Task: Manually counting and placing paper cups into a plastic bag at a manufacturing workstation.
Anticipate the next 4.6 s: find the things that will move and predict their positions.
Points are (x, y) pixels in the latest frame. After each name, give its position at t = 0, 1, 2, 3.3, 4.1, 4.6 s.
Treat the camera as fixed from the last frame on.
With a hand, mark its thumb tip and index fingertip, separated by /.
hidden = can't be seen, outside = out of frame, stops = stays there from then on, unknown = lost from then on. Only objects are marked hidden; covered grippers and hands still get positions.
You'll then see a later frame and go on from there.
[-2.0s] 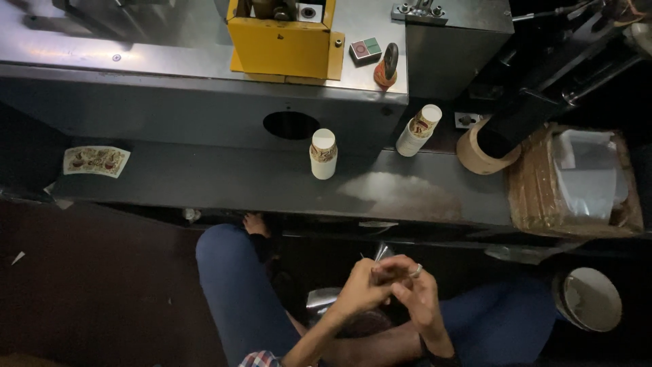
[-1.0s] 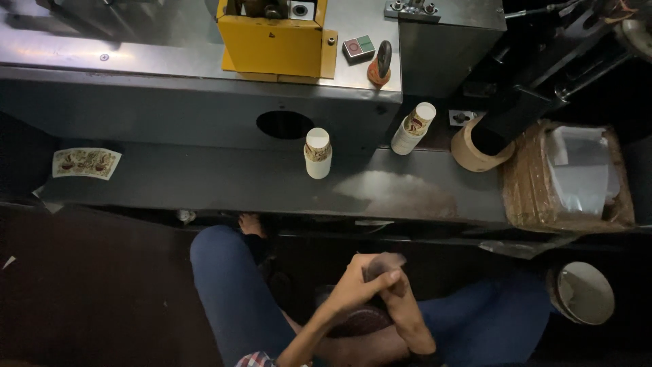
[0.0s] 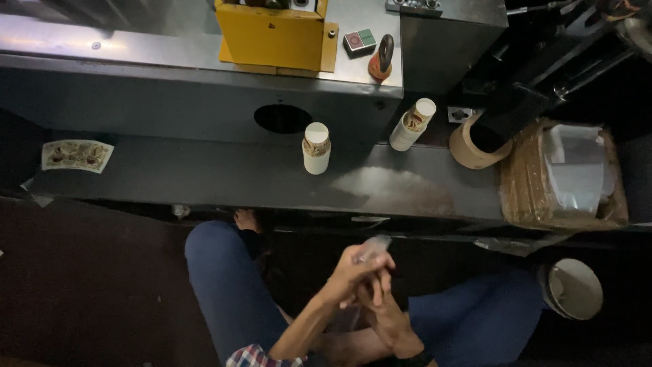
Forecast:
bunch of clear plastic bags: (372, 253) (378, 258) (391, 278) (370, 263) (356, 264) (351, 269)
left hand: (383, 260)/(390, 270) (390, 265)/(399, 278) (404, 286)/(400, 316) (388, 261)/(391, 287) (368, 279)/(368, 278) (358, 274)/(358, 273)
right hand: (364, 286)/(356, 271) (372, 289)/(359, 270) (379, 307)/(362, 277) (388, 275)/(367, 263) (394, 268)/(384, 258) (419, 256)/(409, 286)

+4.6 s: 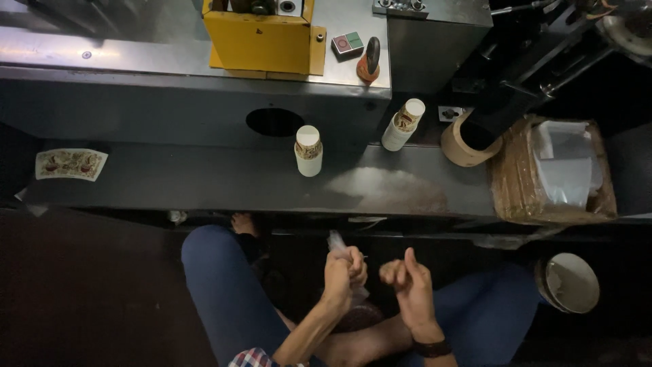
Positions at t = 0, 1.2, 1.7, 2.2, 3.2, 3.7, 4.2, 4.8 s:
bunch of clear plastic bags: (346, 265) (339, 213) (313, 229) (277, 236) (362, 278) (341, 265) (320, 259) (319, 257)
long stack of printed paper cups: hidden hidden outside (333, 293) (395, 250) (349, 267) (322, 248) (322, 242)
stack of printed paper cups: hidden hidden hidden hidden hidden (457, 157) (369, 158) (350, 161)
left hand: (354, 270)/(353, 269) (351, 227)/(354, 219) (331, 227)/(337, 216) (300, 225)/(313, 211) (388, 285)/(393, 226) (361, 261)/(373, 218) (333, 243)/(345, 208) (328, 236)/(344, 215)

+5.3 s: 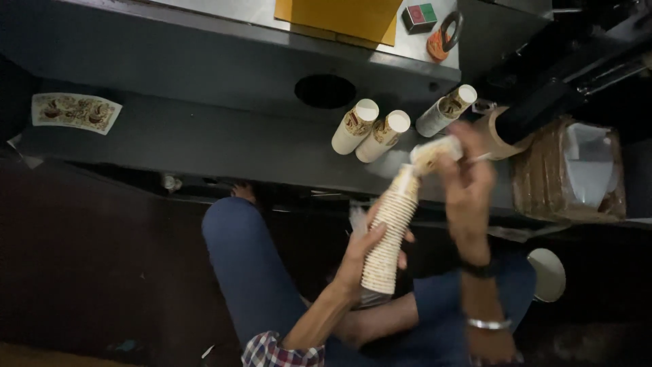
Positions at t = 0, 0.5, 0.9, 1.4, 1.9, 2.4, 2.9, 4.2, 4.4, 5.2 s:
bunch of clear plastic bags: (360, 234) (367, 249) (363, 245) (349, 239) (344, 215) (346, 224) (362, 240) (359, 234) stops
long stack of printed paper cups: (391, 230) (444, 195) (436, 184) (430, 152) (417, 153) (410, 143) stops
stack of printed paper cups: (446, 111) (446, 111) (446, 111) (446, 111) (446, 111) (446, 111) (446, 111) (446, 111) (458, 97) (431, 152)
short stack of printed paper cups: hidden hidden (381, 223) (364, 207) (372, 205) (374, 206) (381, 223) (513, 124) (465, 83) (476, 111)
single printed paper cup: hidden hidden hidden (374, 179) (374, 179) (374, 179) (429, 180) hidden hidden hidden
left hand: (381, 222)/(389, 192) (379, 217)/(396, 215) (369, 211)/(384, 217) (348, 203)/(365, 203) (366, 202)/(351, 181) (362, 202)/(365, 192) (365, 213)/(393, 204) (387, 219)/(385, 207) (387, 219)/(385, 209) (386, 219)/(388, 219)
right hand: (443, 156)/(450, 126) (461, 182)/(488, 156) (404, 205)/(417, 179) (408, 164)/(440, 140) (390, 171)/(408, 158) (398, 174)/(413, 152) (436, 184)/(446, 164) (489, 132)/(525, 115) (444, 97)/(475, 75) (407, 168)/(427, 158)

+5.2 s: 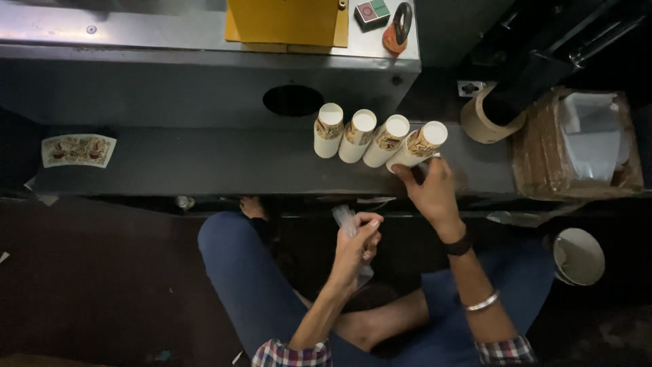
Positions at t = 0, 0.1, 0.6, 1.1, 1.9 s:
bunch of clear plastic bags: (351, 236) (351, 237) (352, 237) (347, 234) (386, 250)
short stack of printed paper cups: (449, 102) (450, 106) (457, 128) (442, 128) (426, 128)
left hand: (375, 220)/(380, 220) (374, 220)/(379, 220) (375, 223)/(380, 224) (370, 220)/(374, 220) (401, 263)/(394, 235)
right hand: (393, 166)/(414, 154) (398, 164)/(421, 148) (434, 148)/(462, 113) (417, 148)/(436, 121) (404, 240)/(400, 235)

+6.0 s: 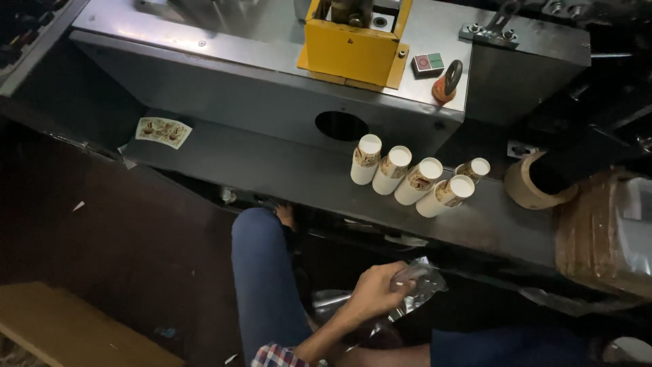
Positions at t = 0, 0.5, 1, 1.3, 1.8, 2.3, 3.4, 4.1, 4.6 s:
bunch of clear plastic bags: (416, 280) (419, 284) (418, 287) (416, 293) (411, 284) (410, 285) (401, 275) (402, 280) (392, 333)
single clear plastic bag: hidden hidden hidden hidden hidden hidden (410, 297) (418, 314) (385, 366)
left hand: (415, 285)/(411, 278) (417, 288)/(410, 284) (416, 287)/(414, 283) (417, 296)/(416, 293) (412, 288)/(414, 283) (419, 289)/(412, 289) (419, 288)/(423, 283) (422, 294)/(419, 301) (404, 342)/(400, 344)

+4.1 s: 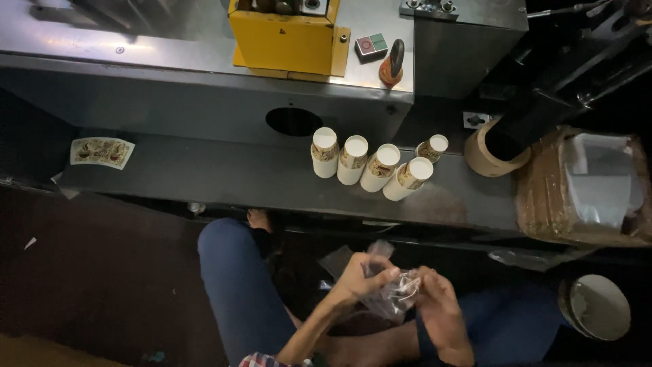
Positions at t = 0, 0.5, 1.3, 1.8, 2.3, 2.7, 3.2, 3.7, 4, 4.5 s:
bunch of clear plastic bags: (377, 263) (376, 317) (373, 230) (415, 275) (394, 280) (385, 289) (378, 264) (354, 244) (370, 252) (382, 261)
stack of printed paper cups: (409, 178) (409, 178) (415, 197) (385, 349) (412, 328) (381, 332) (418, 291) outside hidden hidden
single clear plastic bag: (397, 294) (374, 350) (408, 201) (390, 343) (413, 323) (382, 328) (418, 291) outside hidden hidden
left hand: (397, 274)/(396, 281) (388, 324)/(385, 326) (388, 212)/(392, 213) (432, 289)/(431, 288) (414, 293)/(414, 297) (401, 298)/(396, 290) (389, 276)/(386, 252) (370, 257)/(358, 228) (369, 261)/(362, 227) (389, 270)/(387, 266)
right hand: (427, 275)/(417, 286) (383, 335)/(378, 330) (416, 198)/(421, 177) (422, 318)/(406, 315) (428, 268)/(418, 263) (409, 290)/(397, 274) (420, 288)/(437, 262) (375, 327)/(364, 314) (372, 281)/(386, 254) (406, 262)/(408, 247)

